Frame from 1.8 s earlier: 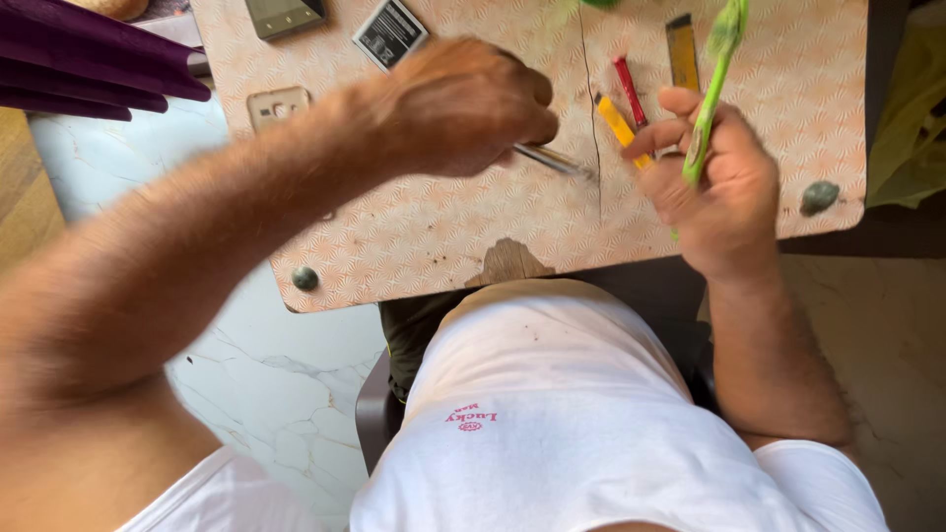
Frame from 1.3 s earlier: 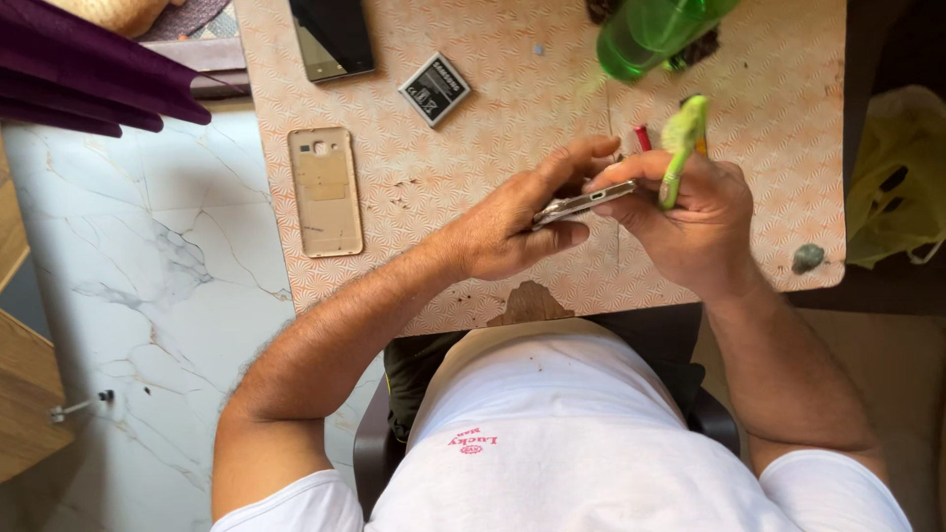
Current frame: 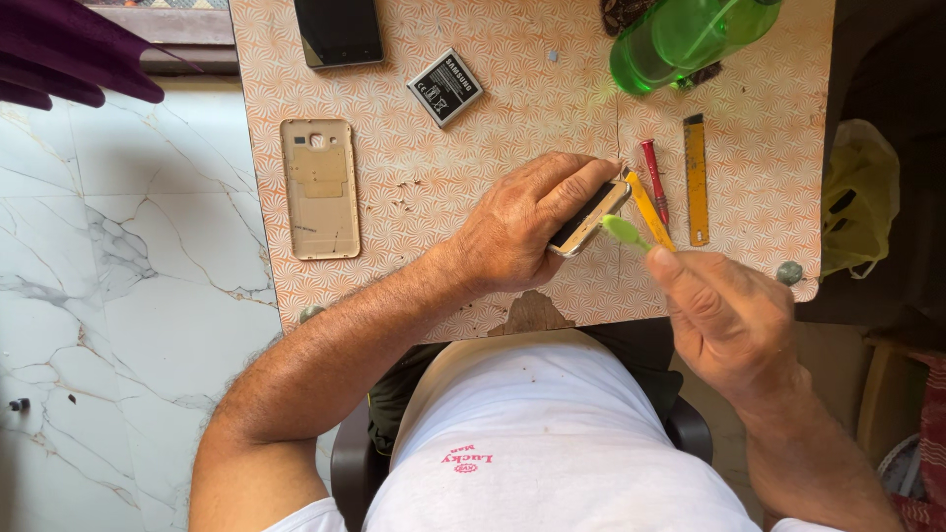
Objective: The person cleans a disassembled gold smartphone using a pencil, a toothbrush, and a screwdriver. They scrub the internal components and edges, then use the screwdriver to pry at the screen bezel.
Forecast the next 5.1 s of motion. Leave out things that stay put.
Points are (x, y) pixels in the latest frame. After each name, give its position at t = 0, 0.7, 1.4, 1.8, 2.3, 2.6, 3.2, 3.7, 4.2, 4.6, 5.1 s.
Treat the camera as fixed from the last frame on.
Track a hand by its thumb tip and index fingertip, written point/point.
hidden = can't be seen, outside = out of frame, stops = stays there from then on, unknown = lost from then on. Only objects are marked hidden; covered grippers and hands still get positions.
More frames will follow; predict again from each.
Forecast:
green toothbrush: (640, 242) (643, 238) (651, 240) (623, 229) (625, 225) (621, 237) (647, 231) (643, 237) (647, 229) (644, 229) (637, 232)
left hand: (593, 231)/(612, 159) (595, 230)/(611, 159) (598, 228)/(612, 157) (599, 227)/(610, 156) (595, 225)/(607, 160) (593, 222)/(606, 159) (593, 218)/(611, 147) (576, 218)/(615, 146) stops
right hand: (658, 280)/(656, 253) (662, 271)/(657, 249) (662, 275)/(665, 243) (625, 263)/(631, 239) (632, 255)/(634, 233) (630, 263)/(634, 240) (645, 260)/(657, 241) (651, 266)/(656, 244) (656, 260)/(661, 236) (656, 262)/(659, 238) (652, 264)/(654, 239)

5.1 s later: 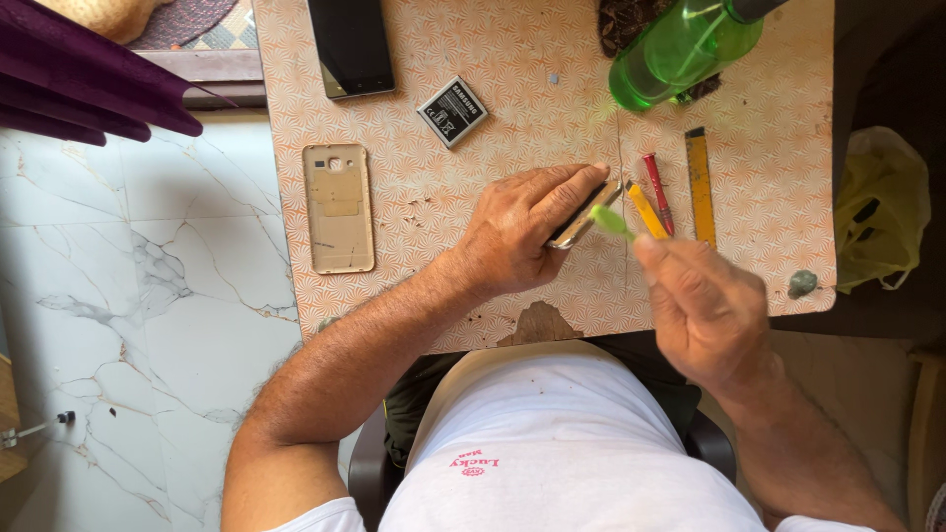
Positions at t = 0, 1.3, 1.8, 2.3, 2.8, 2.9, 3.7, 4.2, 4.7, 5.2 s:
right hand: (645, 267)/(643, 242) (642, 263)/(650, 239) (622, 262)/(630, 239) (624, 256)/(627, 236) (640, 274)/(638, 247) (643, 268)/(639, 244) (643, 269)/(641, 246) (642, 265)/(645, 244) (625, 258)/(630, 239) (620, 261)/(624, 243)

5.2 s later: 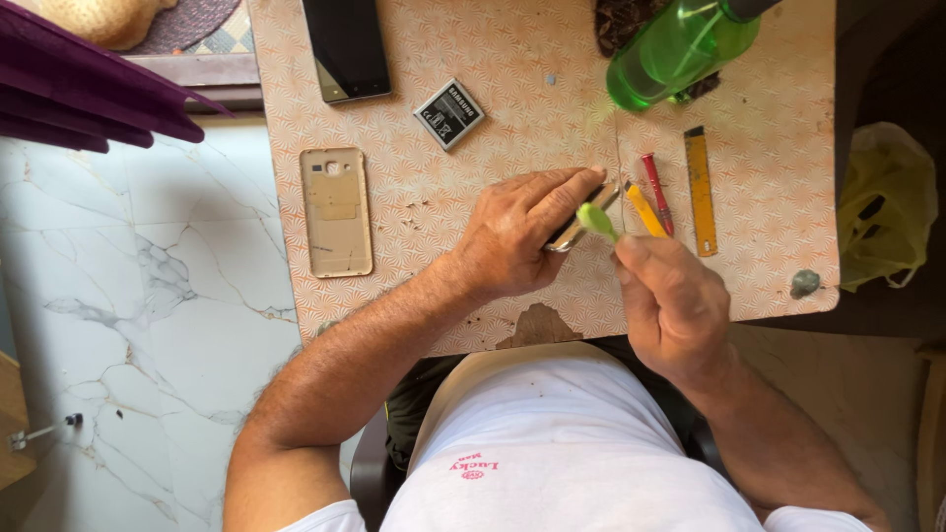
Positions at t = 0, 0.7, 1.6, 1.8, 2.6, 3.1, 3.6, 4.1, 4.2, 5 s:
green toothbrush: (612, 238) (614, 224) (620, 230) (628, 232) (608, 231) (625, 235) (608, 232) (618, 230) (611, 227) (635, 225)
right hand: (622, 262)/(625, 244) (625, 253)/(627, 233) (628, 255)/(631, 235) (632, 261)/(639, 239) (625, 257)/(623, 242) (625, 266)/(632, 244) (615, 260)/(620, 236) (622, 258)/(626, 237) (621, 257)/(626, 236) (642, 253)/(647, 234)

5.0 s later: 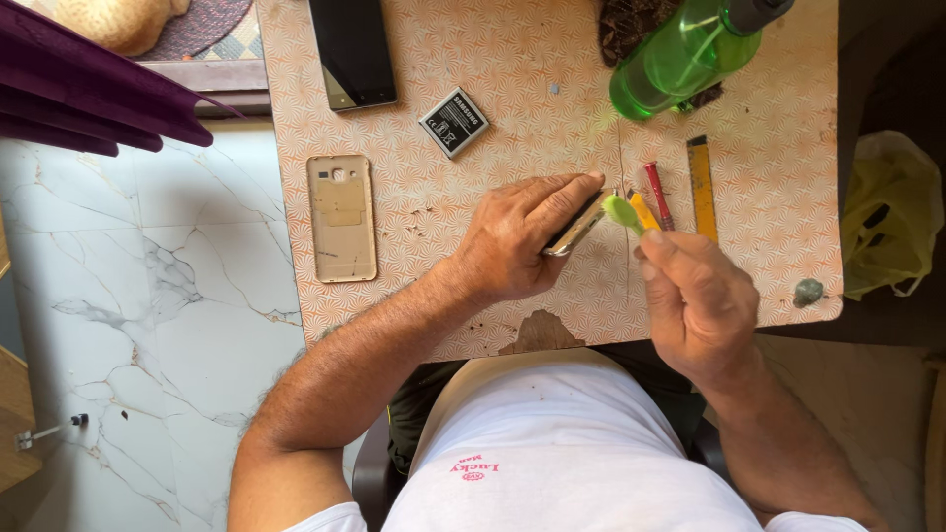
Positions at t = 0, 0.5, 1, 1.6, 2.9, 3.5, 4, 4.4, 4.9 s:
green toothbrush: (639, 229) (643, 245) (646, 242) (620, 243) (620, 231) (615, 240) (622, 236) (630, 232) (616, 237)
right hand: (645, 257)/(650, 238) (655, 267)/(653, 254) (660, 269)/(657, 248) (635, 266)/(632, 249) (633, 259)/(634, 240) (627, 262)/(626, 245) (626, 265)/(627, 243) (643, 257)/(642, 239) (631, 266)/(630, 246)

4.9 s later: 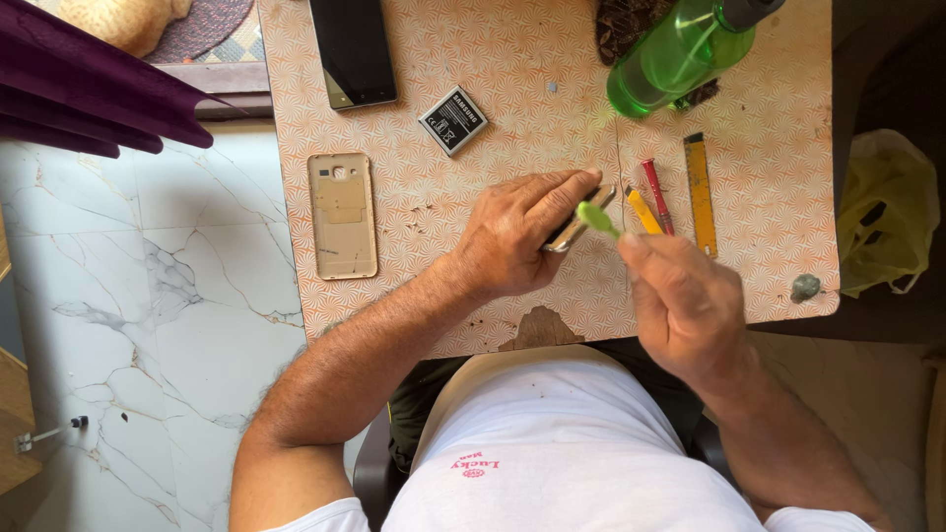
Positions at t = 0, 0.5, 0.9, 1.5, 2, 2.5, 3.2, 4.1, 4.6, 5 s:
green toothbrush: (615, 233) (623, 224) (611, 233) (630, 239) (624, 241) (627, 238) (624, 234) (621, 231) (656, 237) (628, 256)
left hand: (575, 228)/(595, 169) (571, 228)/(594, 169) (570, 231)/(594, 170) (567, 226)/(591, 167) (571, 227)/(592, 168) (570, 224)/(590, 171) (569, 225)/(589, 168) (571, 234)/(597, 173) (587, 245)/(605, 184) (578, 234)/(596, 171)
right hand: (630, 262)/(628, 242) (631, 257)/(634, 232) (623, 261)/(623, 240) (644, 270)/(642, 247) (639, 271)/(636, 246) (650, 264)/(639, 247) (635, 260)/(633, 241) (634, 261)/(628, 239) (661, 263)/(668, 242) (639, 283)/(639, 264)

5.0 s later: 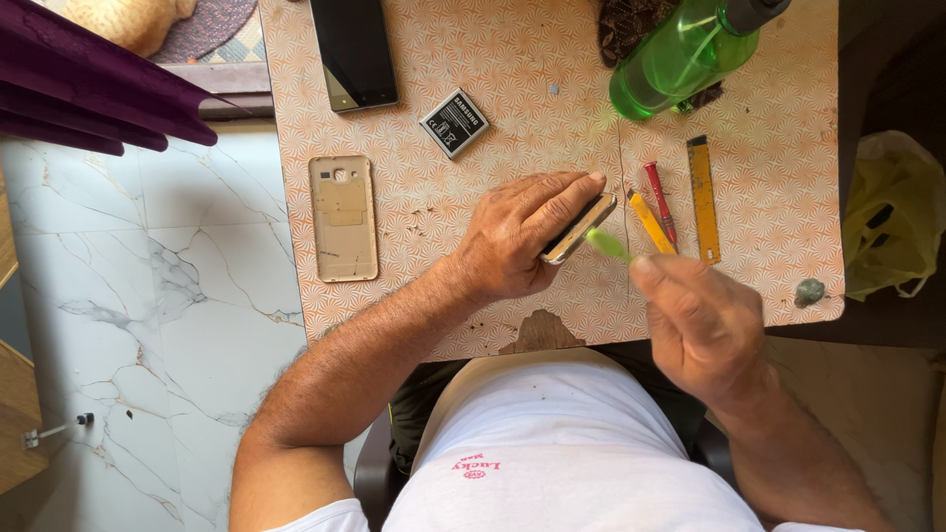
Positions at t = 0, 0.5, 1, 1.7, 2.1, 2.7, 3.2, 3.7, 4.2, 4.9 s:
gold smartphone body: (578, 229) (574, 226) (576, 226) (573, 227) (576, 224) (568, 232) (568, 224) (568, 231) (566, 226) (551, 213)
green toothbrush: (627, 257) (620, 252) (615, 255) (620, 251) (616, 252) (600, 239) (610, 232) (604, 235) (606, 230) (739, 168)
left hand: (576, 234)/(594, 172) (579, 232)/(591, 172) (579, 234)/(594, 173) (577, 235)/(590, 175) (574, 232)/(592, 173) (571, 230)/(589, 171) (576, 223)/(588, 169) (568, 229)/(589, 171) (573, 226)/(589, 170) (561, 224)/(569, 150)
right hand: (638, 284)/(637, 265) (639, 281)/(634, 261) (635, 281)/(628, 261) (636, 280)/(633, 258) (639, 278)/(632, 254) (617, 263)/(613, 246) (630, 259)/(625, 240) (614, 262)/(616, 244) (616, 258)/(620, 239) (733, 190)/(745, 170)

